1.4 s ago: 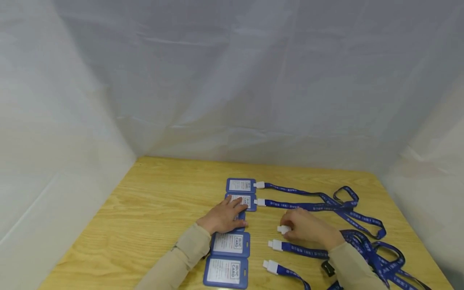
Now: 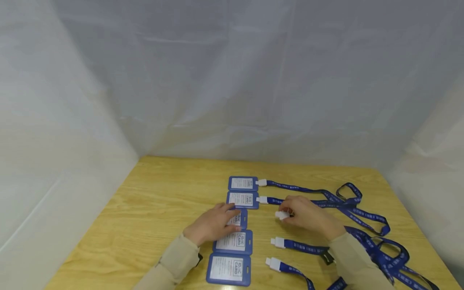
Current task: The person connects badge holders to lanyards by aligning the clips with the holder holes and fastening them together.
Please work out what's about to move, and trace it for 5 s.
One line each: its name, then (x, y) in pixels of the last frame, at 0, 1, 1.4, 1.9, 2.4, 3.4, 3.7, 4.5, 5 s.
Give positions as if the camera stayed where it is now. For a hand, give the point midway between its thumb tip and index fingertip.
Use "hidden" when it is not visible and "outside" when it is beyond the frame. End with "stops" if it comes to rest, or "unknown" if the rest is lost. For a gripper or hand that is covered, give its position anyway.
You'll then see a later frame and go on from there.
blue badge holder: (231, 219) (234, 218) (235, 218) (237, 218) (238, 219) stops
blue lanyard with white clip: (359, 234) (353, 232) (348, 230) (343, 228) (339, 229) (335, 228) stops
right hand: (272, 214) (267, 215) (264, 217) (260, 218) (256, 220) (253, 218) stops

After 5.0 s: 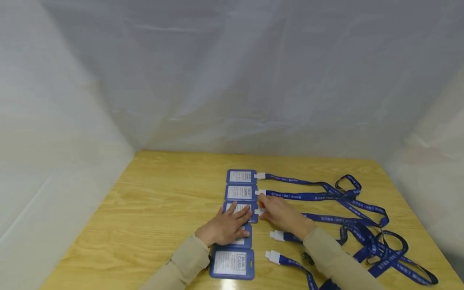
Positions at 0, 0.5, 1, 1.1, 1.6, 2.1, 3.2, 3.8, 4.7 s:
blue lanyard with white clip: (297, 238) (297, 238) (341, 232) (342, 231) (344, 231) (346, 229) (341, 228) (338, 228) (337, 230)
left hand: (245, 219) (246, 219) (246, 216) (246, 216) (244, 222) (236, 243) (238, 249) (242, 248) (244, 250)
right hand: (252, 210) (258, 212) (267, 231) (267, 232) (267, 225) (264, 226) (255, 234) stops

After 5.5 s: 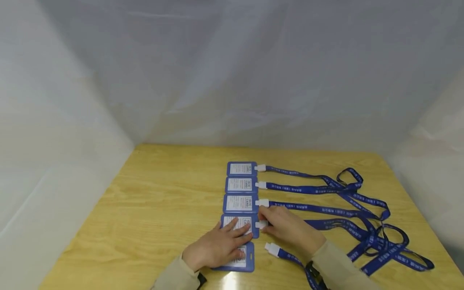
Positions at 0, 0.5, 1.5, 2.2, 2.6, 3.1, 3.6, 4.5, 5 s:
blue lanyard with white clip: (307, 271) (307, 271) (307, 271) (315, 279) (315, 279) (317, 283) (317, 283) (348, 268) (347, 268)
left hand: (244, 242) (245, 241) (240, 237) (240, 245) (240, 246) (240, 248) (237, 259) (243, 263) (243, 261)
right hand: (253, 224) (253, 221) (257, 235) (263, 245) (268, 249) (271, 240) (266, 244) (257, 251) (257, 249)

